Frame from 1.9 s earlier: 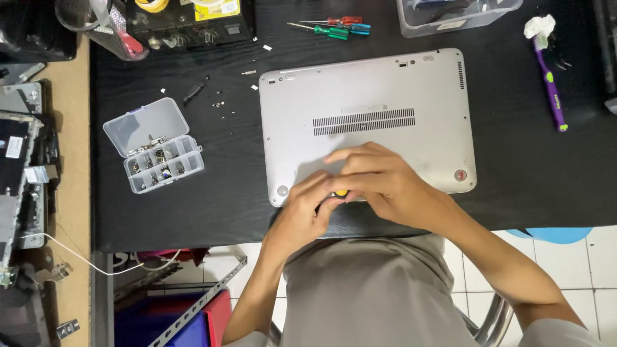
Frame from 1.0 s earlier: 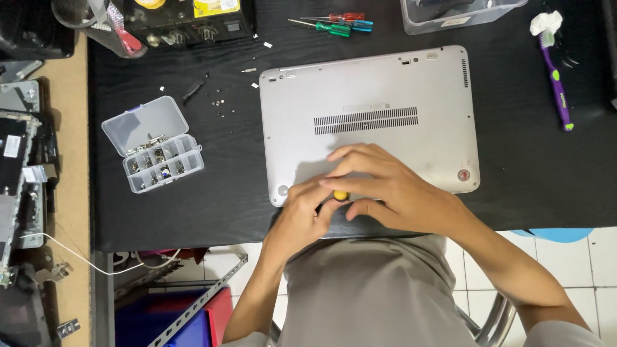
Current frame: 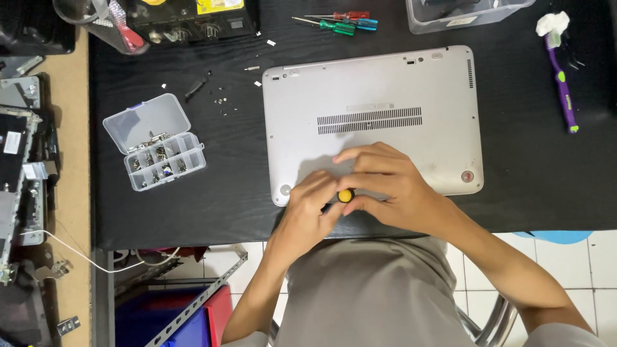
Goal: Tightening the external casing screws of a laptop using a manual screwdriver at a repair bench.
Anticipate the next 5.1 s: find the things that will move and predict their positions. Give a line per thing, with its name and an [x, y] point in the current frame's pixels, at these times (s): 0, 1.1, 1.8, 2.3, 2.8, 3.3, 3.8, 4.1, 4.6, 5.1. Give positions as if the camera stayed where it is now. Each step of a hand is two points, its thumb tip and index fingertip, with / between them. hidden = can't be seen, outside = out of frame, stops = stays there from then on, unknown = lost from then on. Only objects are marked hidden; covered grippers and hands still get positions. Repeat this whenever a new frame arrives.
yellow and black screwdriver: [345, 196] [303, 174] [291, 176] [330, 187] [336, 202] [333, 190] [339, 192] [343, 193] [350, 196] [350, 196]
left hand: [347, 196]/[345, 198] [322, 185]/[329, 172] [317, 180]/[316, 171] [350, 189]/[347, 181] [358, 197]/[348, 190] [349, 194]/[354, 185] [351, 196]/[353, 194] [360, 196]/[345, 193] [364, 197]/[352, 194] [351, 198]/[353, 200]
right hand: [340, 209]/[335, 191] [363, 211]/[363, 192] [367, 199]/[362, 182] [363, 196]/[360, 176] [363, 196]/[360, 178] [365, 197]/[362, 179] [357, 186]/[333, 187] [346, 191]/[345, 194] [348, 192]/[345, 190] [345, 214]/[349, 189]

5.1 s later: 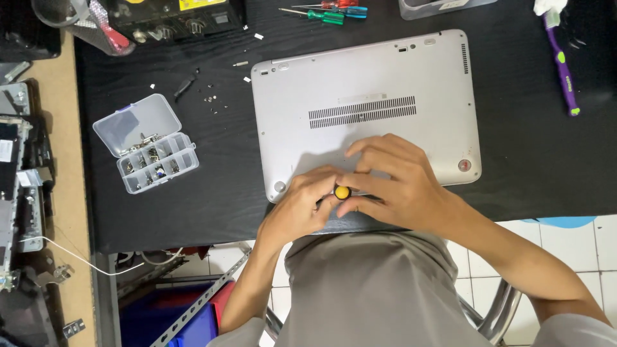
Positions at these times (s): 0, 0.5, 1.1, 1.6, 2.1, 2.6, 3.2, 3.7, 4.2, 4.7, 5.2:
yellow and black screwdriver: [342, 193] [161, 166] [175, 153] [210, 108] [201, 112] [217, 117] [166, 104] [186, 97] [211, 109] [271, 166] [321, 203]
left hand: [344, 194]/[346, 195] [187, 165]/[183, 154] [179, 148]/[183, 138] [206, 119]/[209, 107] [198, 117]/[208, 107] [208, 123]/[216, 109] [201, 104]/[198, 101] [201, 110]/[192, 99] [204, 120]/[202, 98] [317, 175]/[302, 142] [377, 196]/[362, 156]
right hand: [335, 212]/[339, 186] [348, 213]/[346, 189] [352, 202]/[342, 188] [358, 198]/[347, 187] [357, 197]/[346, 185] [357, 198]/[346, 186] [357, 199]/[347, 186] [358, 197]/[346, 185] [357, 197]/[347, 186] [368, 210]/[353, 198] [384, 192]/[370, 199]

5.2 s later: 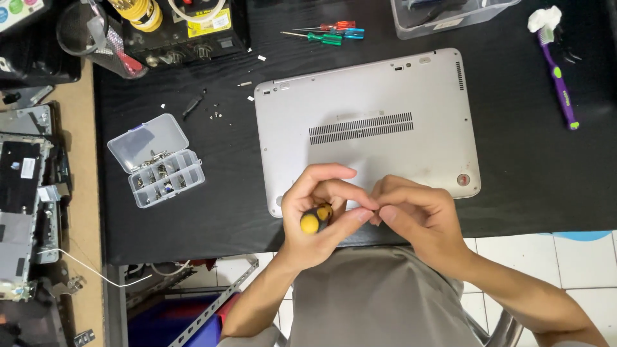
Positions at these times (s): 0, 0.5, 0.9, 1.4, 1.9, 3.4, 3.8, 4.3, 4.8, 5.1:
yellow and black screwdriver: [316, 219] [320, 226] [296, 176] [322, 219] [332, 222] [410, 166] [418, 173] [423, 177] stops
small black screw: hidden hidden [397, 204] [404, 213] [398, 218] hidden hidden hidden hidden hidden
left hand: [371, 212]/[355, 174] [376, 205]/[359, 178] [290, 180]/[317, 163] [339, 245]/[346, 200] [357, 239]/[346, 211] [429, 180]/[417, 166] [433, 187]/[421, 175] [438, 190]/[422, 177] stops
right hand: [378, 209]/[365, 215] [377, 202]/[377, 208] [398, 203]/[394, 216] [406, 207]/[403, 224] [406, 215]/[399, 226] [432, 220]/[436, 190] stops

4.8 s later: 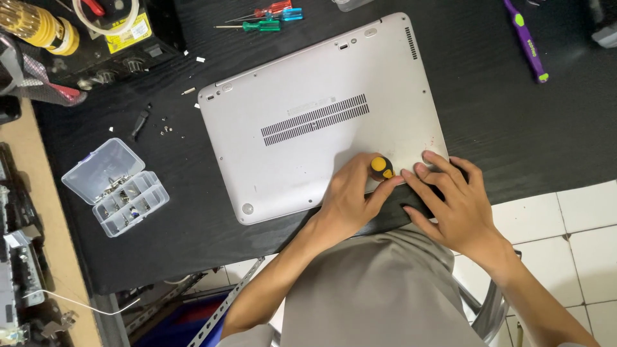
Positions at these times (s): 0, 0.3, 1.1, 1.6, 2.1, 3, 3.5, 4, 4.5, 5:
yellow and black screwdriver: [383, 168] [382, 168] [389, 176] [395, 171] [399, 180] [395, 186] [396, 188] stops
left hand: [399, 178]/[382, 165] [400, 179]/[384, 164] [387, 178]/[391, 176] [395, 180]/[394, 177] [394, 182]/[395, 177] [383, 186]/[395, 191] [393, 181]/[399, 189] [386, 186]/[393, 196] [393, 193]/[407, 187] [400, 199]/[408, 181]
right hand: [403, 204]/[402, 174] [402, 204]/[401, 174] [387, 175]/[376, 170] [399, 176]/[384, 154] [387, 198]/[386, 175] [407, 171]/[378, 175] [409, 173]/[385, 184] [408, 181]/[382, 183] [411, 172]/[386, 187] [390, 196]/[385, 190]

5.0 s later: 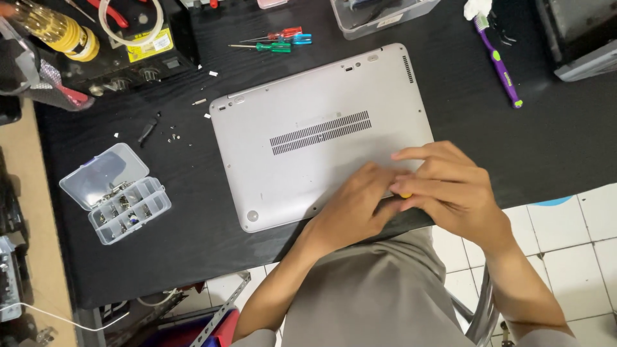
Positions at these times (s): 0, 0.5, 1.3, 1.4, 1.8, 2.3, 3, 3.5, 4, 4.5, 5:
yellow and black screwdriver: [404, 194] [402, 187] [398, 187] [399, 191] [406, 185] [413, 190] [413, 189] [415, 193] [406, 191] [400, 193] [315, 180]
left hand: [404, 202]/[411, 186] [398, 192]/[401, 189] [393, 190]/[402, 189] [386, 193]/[405, 195] [406, 191]/[402, 184] [408, 190]/[403, 191] [407, 192]/[413, 187] [402, 191]/[399, 201] [399, 190]/[399, 195] [386, 197]/[397, 201] [315, 182]/[324, 172]
right hand: [399, 196]/[394, 190] [407, 182]/[397, 184] [408, 190]/[391, 175] [417, 177]/[407, 194] [415, 185]/[395, 171] [396, 204]/[401, 187] [409, 208]/[399, 173] [398, 204]/[401, 190] [396, 194]/[396, 186] [385, 203]/[399, 185] [402, 202]/[399, 184]

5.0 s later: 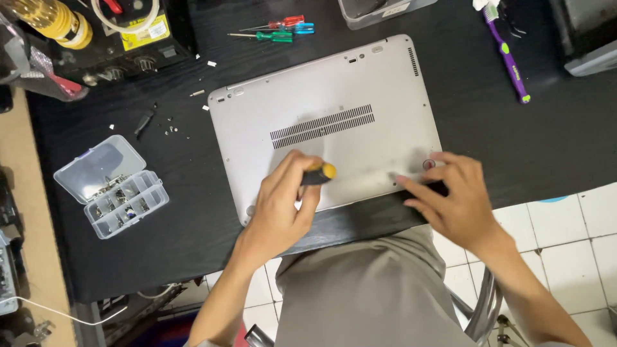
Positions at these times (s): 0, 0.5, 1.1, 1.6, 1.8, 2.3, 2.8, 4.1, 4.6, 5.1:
yellow and black screwdriver: [317, 175] [320, 221] [284, 236] [254, 233] [223, 226] [216, 218] [237, 219] [151, 121] [166, 118] [123, 121]
left hand: [317, 177]/[327, 168] [299, 209]/[314, 184] [269, 215]/[271, 186] [252, 219]/[263, 188] [229, 204]/[237, 184] [210, 223]/[218, 179] [222, 226]/[232, 183] [136, 130]/[147, 131] [145, 133]/[157, 122] [162, 117]/[171, 113]
right hand: [405, 199]/[402, 180] [409, 199]/[403, 191] [485, 172]/[482, 171] [480, 168]/[475, 171] [479, 165]/[475, 169] [467, 164]/[463, 155] [424, 173]/[431, 145] [437, 169]/[450, 146] [435, 168]/[447, 145] [374, 143]/[363, 129]

